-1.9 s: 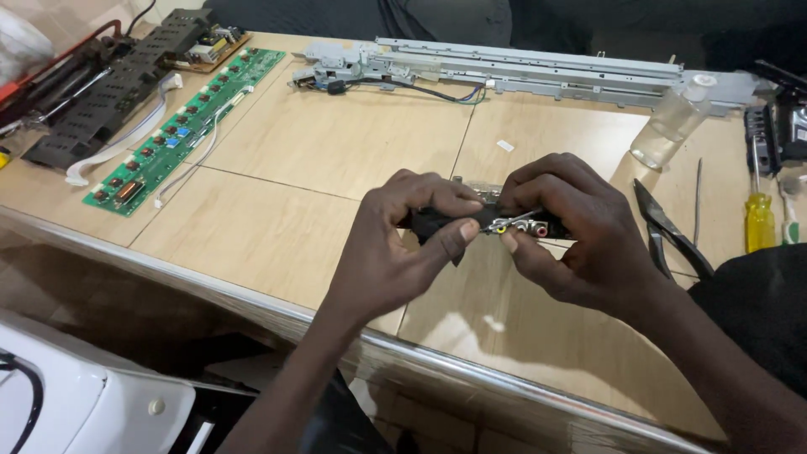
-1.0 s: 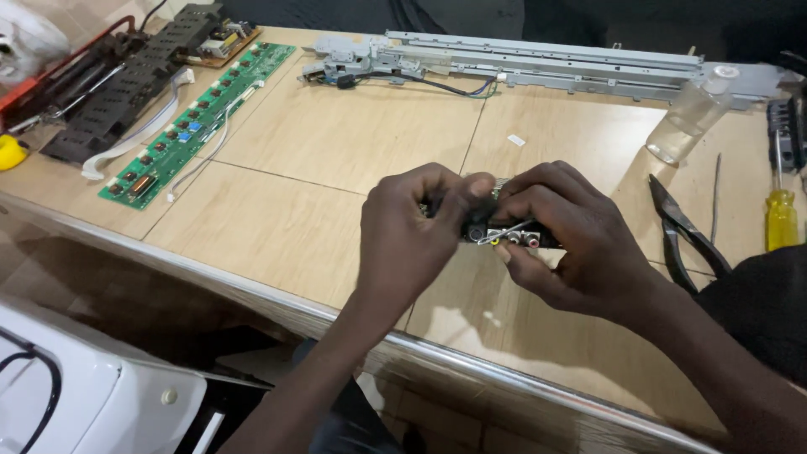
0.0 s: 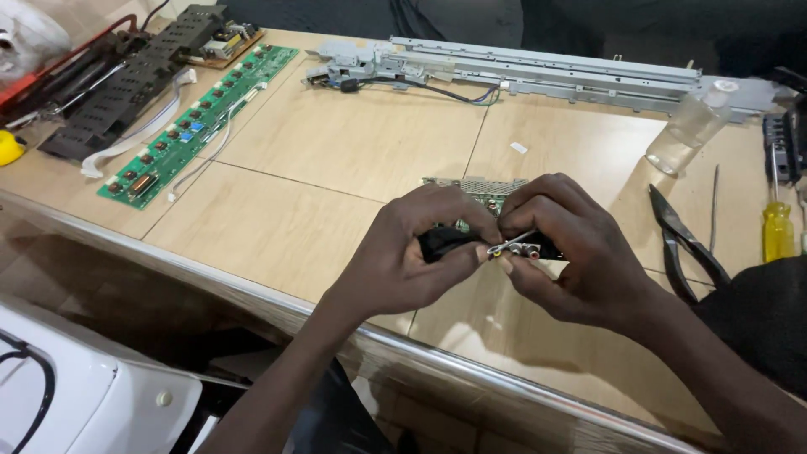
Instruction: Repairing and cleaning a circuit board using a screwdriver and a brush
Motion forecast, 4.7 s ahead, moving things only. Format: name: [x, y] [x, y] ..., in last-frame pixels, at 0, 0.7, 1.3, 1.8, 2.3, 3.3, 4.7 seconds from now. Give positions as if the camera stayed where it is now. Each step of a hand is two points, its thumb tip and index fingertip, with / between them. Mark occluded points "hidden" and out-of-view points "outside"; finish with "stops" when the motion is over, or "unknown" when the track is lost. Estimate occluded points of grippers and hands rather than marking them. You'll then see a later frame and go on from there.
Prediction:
square green circuit board with AV jacks: [489, 214] [477, 214] [471, 209] [472, 211] [473, 212] [468, 214] [479, 242]
small black cloth: [444, 241] [440, 248] [478, 237] [481, 240] [463, 235] [452, 246] [533, 183]
thin metal rod: [512, 241] [502, 247] [508, 238] [511, 238] [509, 249] [499, 274] hidden
left hand: [485, 248]/[495, 245] [473, 256]/[487, 250] [463, 251]/[471, 244] [460, 245]/[476, 247] [444, 239]/[472, 249] [448, 220]/[447, 223] [508, 209]/[520, 191]
right hand: [506, 257]/[508, 238] [497, 265]/[500, 242] [500, 254]/[503, 234] [502, 252]/[500, 230] [497, 261]/[493, 231] [481, 281]/[479, 250] [539, 205]/[539, 191]

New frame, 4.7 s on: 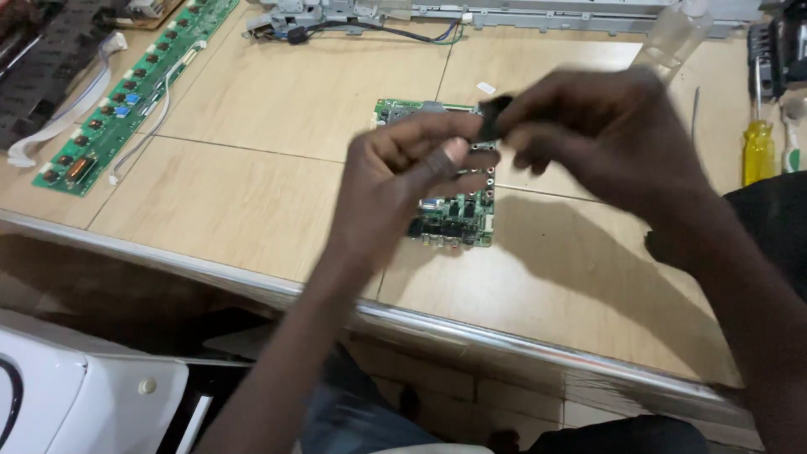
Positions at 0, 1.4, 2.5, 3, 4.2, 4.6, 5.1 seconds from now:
square green circuit board with AV jacks: [439, 189] [431, 183] [428, 177] [423, 173] [425, 183] [431, 187] [437, 193]
small black cloth: [493, 116] [492, 192] [527, 125] [532, 131] [424, 191] [441, 195] [455, 205]
left hand: [467, 149]/[480, 127] [502, 130]/[481, 113] [493, 86]/[482, 99] [470, 69]/[440, 97] [476, 131]/[484, 112] [479, 134]/[487, 112] [481, 139]/[490, 115]
right hand: [502, 142]/[501, 126] [501, 194]/[486, 186] [533, 117]/[542, 126] [531, 113]/[541, 115] [407, 179]/[419, 162] [437, 190]/[425, 176] [463, 200]/[448, 197]

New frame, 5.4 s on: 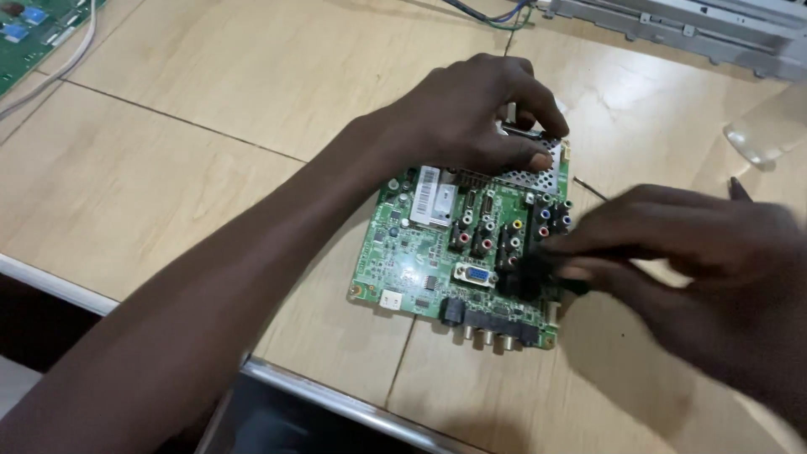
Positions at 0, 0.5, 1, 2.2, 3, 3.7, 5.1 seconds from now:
square green circuit board with AV jacks: [464, 227] [502, 222] [502, 220] [504, 225] stops
small black cloth: [535, 274] [688, 257] [598, 230] [590, 210] [583, 221] [582, 229] [612, 280]
left hand: [548, 168]/[561, 137] [606, 182]/[623, 156] [604, 179]/[625, 154] [606, 182]/[628, 157] [595, 184]/[616, 160] [598, 186]/[619, 160] [602, 184]/[622, 156]
right hand: [555, 267]/[544, 247] [716, 228]/[701, 240] [626, 203]/[625, 195] [610, 210]/[593, 189] [591, 232]/[594, 221] [616, 237]/[580, 229] [644, 303]/[654, 311]

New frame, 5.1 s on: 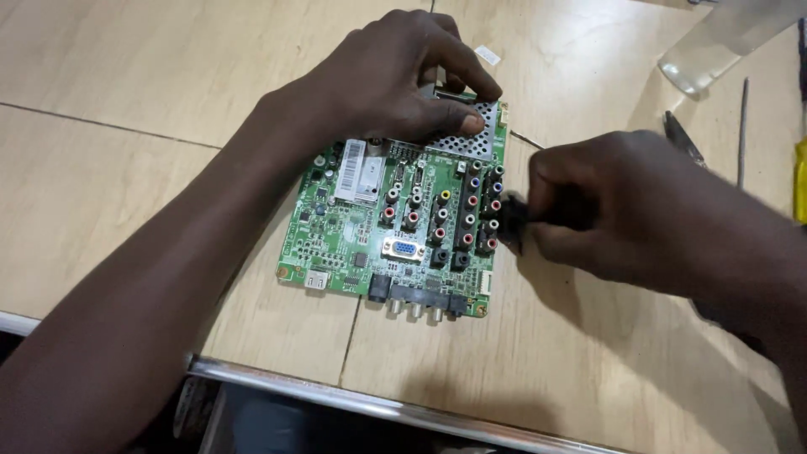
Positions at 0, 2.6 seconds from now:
small black cloth: [512, 222] [463, 224]
right hand: [544, 236]/[553, 241] [470, 222]/[465, 205]

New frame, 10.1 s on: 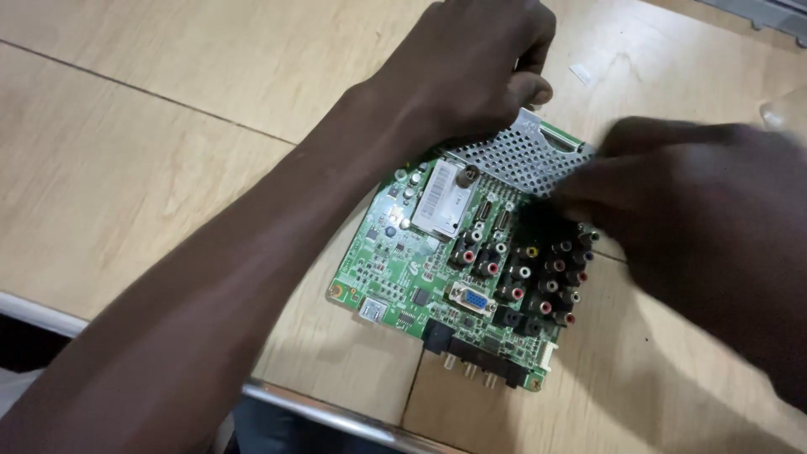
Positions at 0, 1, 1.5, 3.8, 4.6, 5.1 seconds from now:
square green circuit board with AV jacks: [472, 230] [464, 225] [462, 219] [464, 208] [465, 206] [472, 207]
small black cloth: [545, 221] [472, 151] [505, 151] [591, 199] stops
left hand: [543, 96]/[516, 85] outside/[524, 55] outside/[467, 54] [512, 62]/[467, 52] [514, 60]/[466, 50] [517, 62]/[477, 39]
right hand: [553, 175]/[533, 174] [486, 180]/[453, 143] [526, 178]/[497, 149] unknown

